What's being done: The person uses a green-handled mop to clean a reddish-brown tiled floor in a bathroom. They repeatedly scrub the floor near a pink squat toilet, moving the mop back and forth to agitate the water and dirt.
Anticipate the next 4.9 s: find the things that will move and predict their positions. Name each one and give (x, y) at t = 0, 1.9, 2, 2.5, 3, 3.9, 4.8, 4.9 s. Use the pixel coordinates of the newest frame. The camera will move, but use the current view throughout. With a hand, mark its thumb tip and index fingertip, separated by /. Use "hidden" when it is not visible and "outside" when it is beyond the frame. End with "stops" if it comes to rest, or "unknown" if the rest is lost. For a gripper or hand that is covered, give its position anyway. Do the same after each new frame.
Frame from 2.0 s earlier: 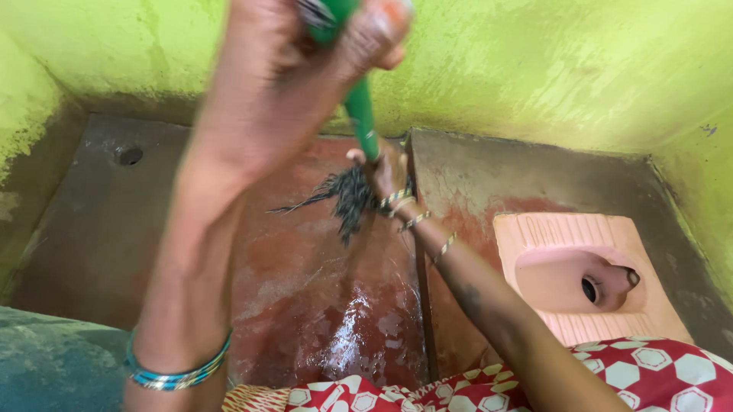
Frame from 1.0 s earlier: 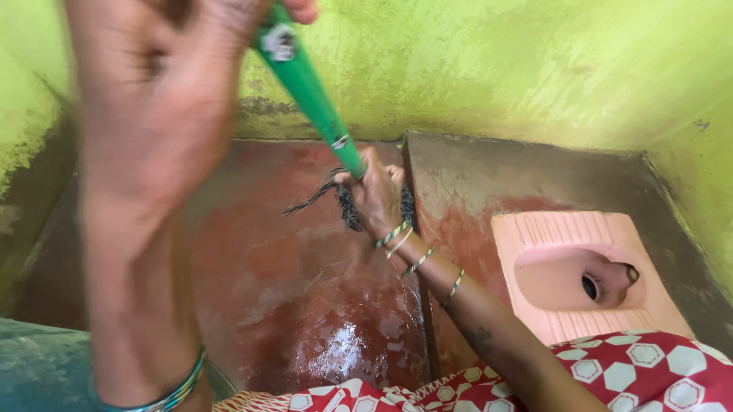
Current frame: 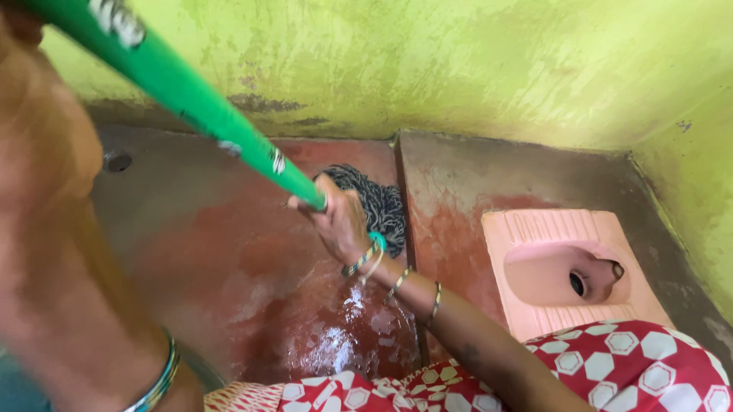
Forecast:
green-handled string mop: (302, 189) (267, 182) (224, 199) (235, 222) (375, 127) (346, 138) (312, 183) (329, 162)
right hand: (287, 203)/(316, 203) (233, 201)/(261, 209) (209, 216)/(225, 217) (237, 255)/(267, 241) (352, 143)/(373, 149) (323, 148)/(343, 144) (307, 189)/(325, 193) (318, 162)/(335, 170)

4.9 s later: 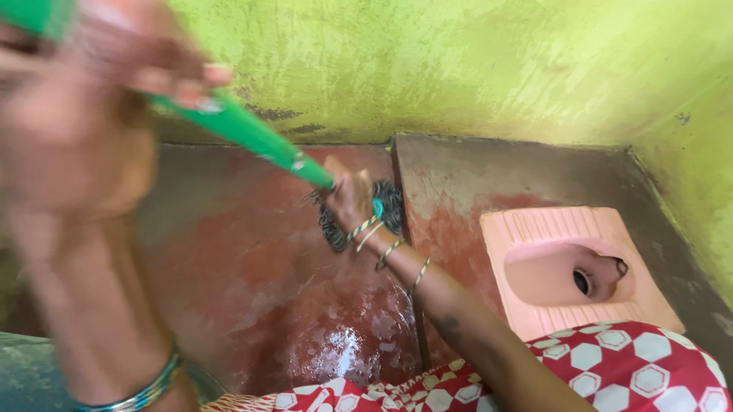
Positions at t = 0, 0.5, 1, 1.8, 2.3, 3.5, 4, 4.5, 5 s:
green-handled string mop: (315, 174) (333, 156) (300, 203) (292, 203) (277, 216) (274, 231) (217, 241) (340, 152) (297, 224)
left hand: (166, 48)/(174, 72) (214, 37)/(227, 34) (33, 80)/(66, 74) (183, 58)/(182, 53) (293, 39)/outside unknown
right hand: (309, 172)/(326, 179) (321, 162)/(334, 166) (301, 210)/(311, 207) (282, 211)/(304, 220) (263, 179)/(287, 185) (215, 201)/(230, 200) (211, 264)/(254, 253) (318, 154)/(330, 150) (288, 230)/(303, 241)

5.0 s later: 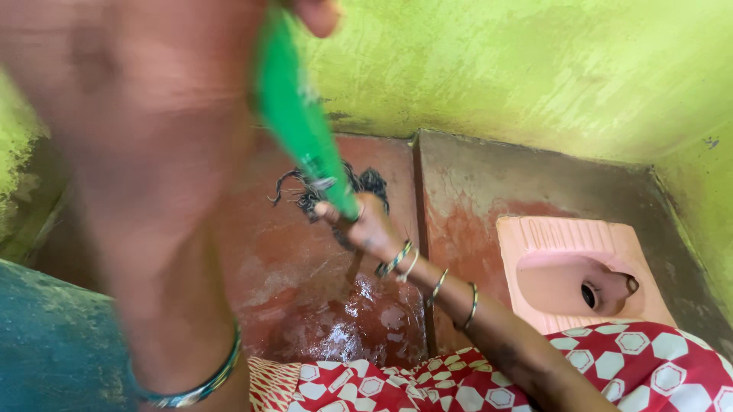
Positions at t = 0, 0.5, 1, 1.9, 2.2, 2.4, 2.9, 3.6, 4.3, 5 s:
green-handled string mop: (342, 200) (369, 141) (359, 161) (376, 122) (373, 147) (352, 186) (376, 140) (360, 187) (334, 211) (372, 145)
left hand: (278, 6)/(275, 56) (417, 1)/(397, 27) outside outside outside outside outside outside (359, 3)/(342, 10) (413, 24)/(362, 21)
right hand: (321, 210)/(332, 222) (347, 147)/(360, 166) (339, 173)/(350, 172) (357, 136)/(365, 137) (352, 161)/(361, 154) (339, 195)/(351, 197) (354, 155)/(361, 145) (340, 197)/(349, 190) (268, 216)/(274, 215) (356, 163)/(358, 162)

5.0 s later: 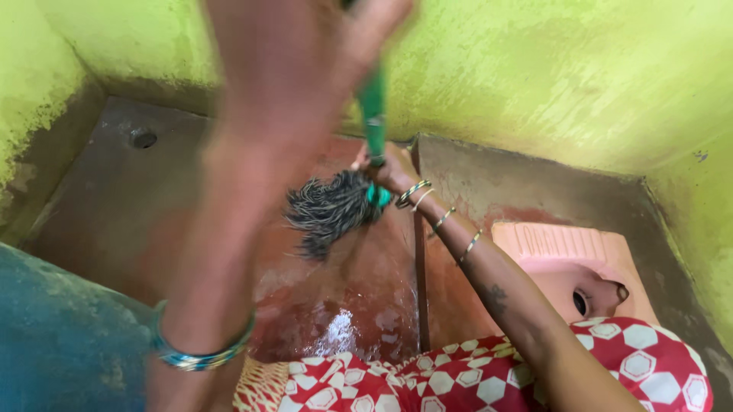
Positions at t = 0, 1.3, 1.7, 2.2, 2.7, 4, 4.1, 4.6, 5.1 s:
green-handled string mop: (376, 144) (391, 123) (390, 150) (362, 162) (390, 171) (392, 141) (380, 157) (377, 169) (396, 138)
left hand: (426, 27)/(377, 22) (435, 2)/outside outside outside (483, 19)/outside outside outside (332, 4)/outside (443, 24)/outside
right hand: (358, 163)/(359, 162) (369, 130)/(382, 131) (362, 161)/(373, 162) (339, 180)/(348, 180) (376, 148)/(379, 145) (368, 154)/(378, 158) (357, 171)/(371, 177) (358, 175)/(366, 187) (368, 153)/(381, 157)

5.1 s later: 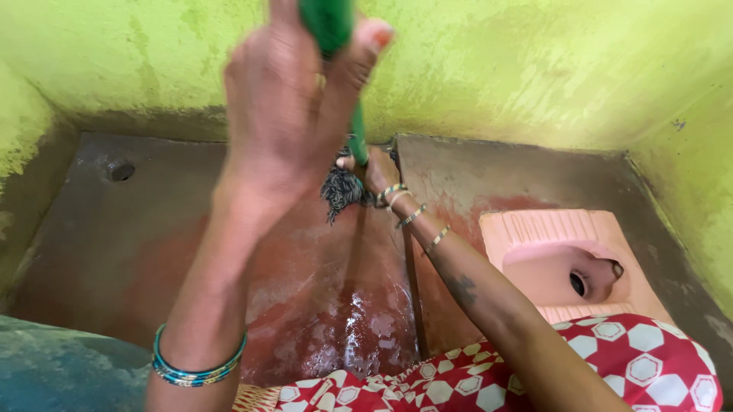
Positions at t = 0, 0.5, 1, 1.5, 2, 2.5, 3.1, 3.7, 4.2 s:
green-handled string mop: (359, 149) (322, 199) (371, 144) (330, 177) (354, 132) (350, 153) (364, 177) (327, 164) (358, 148)
left hand: (357, 44)/outside (142, 34)/(166, 28) (405, 47)/(382, 54) outside (335, 25)/outside (308, 15)/outside (367, 53)/(362, 45) outside/(283, 19) (353, 33)/(356, 22)
right hand: (341, 161)/(356, 163) (307, 200)/(324, 201) (351, 145)/(359, 143) (317, 181)/(331, 179) (333, 135)/(344, 139) (330, 162)/(343, 166) (345, 159)/(357, 162) (320, 204)/(339, 204) (341, 174)/(358, 176)

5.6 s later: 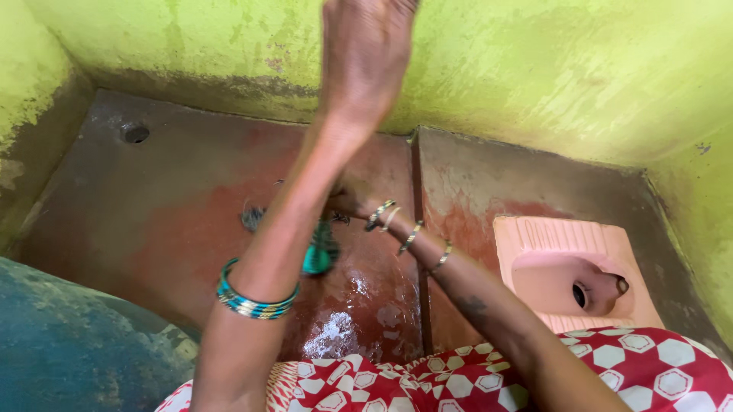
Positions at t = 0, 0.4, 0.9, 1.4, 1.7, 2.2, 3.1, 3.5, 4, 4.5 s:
green-handled string mop: (320, 243) (403, 132) (387, 168) (395, 169) (413, 140) (389, 158) (426, 75) (420, 135) (432, 115) (422, 144)
left hand: outside/(409, 13) (427, 28)/(411, 7) outside (475, 71)/(462, 59) (465, 55)/(453, 13) outside/(400, 12) outside outside (462, 37)/(458, 46) outside
right hand: (318, 203)/(325, 205) (381, 160)/(395, 161) (367, 213)/(388, 219) (385, 123)/(379, 131) (382, 162)/(401, 170) (367, 199)/(388, 210) (400, 104)/(419, 99) (398, 170)/(419, 168) (403, 136)/(421, 136) (399, 191)/(422, 184)

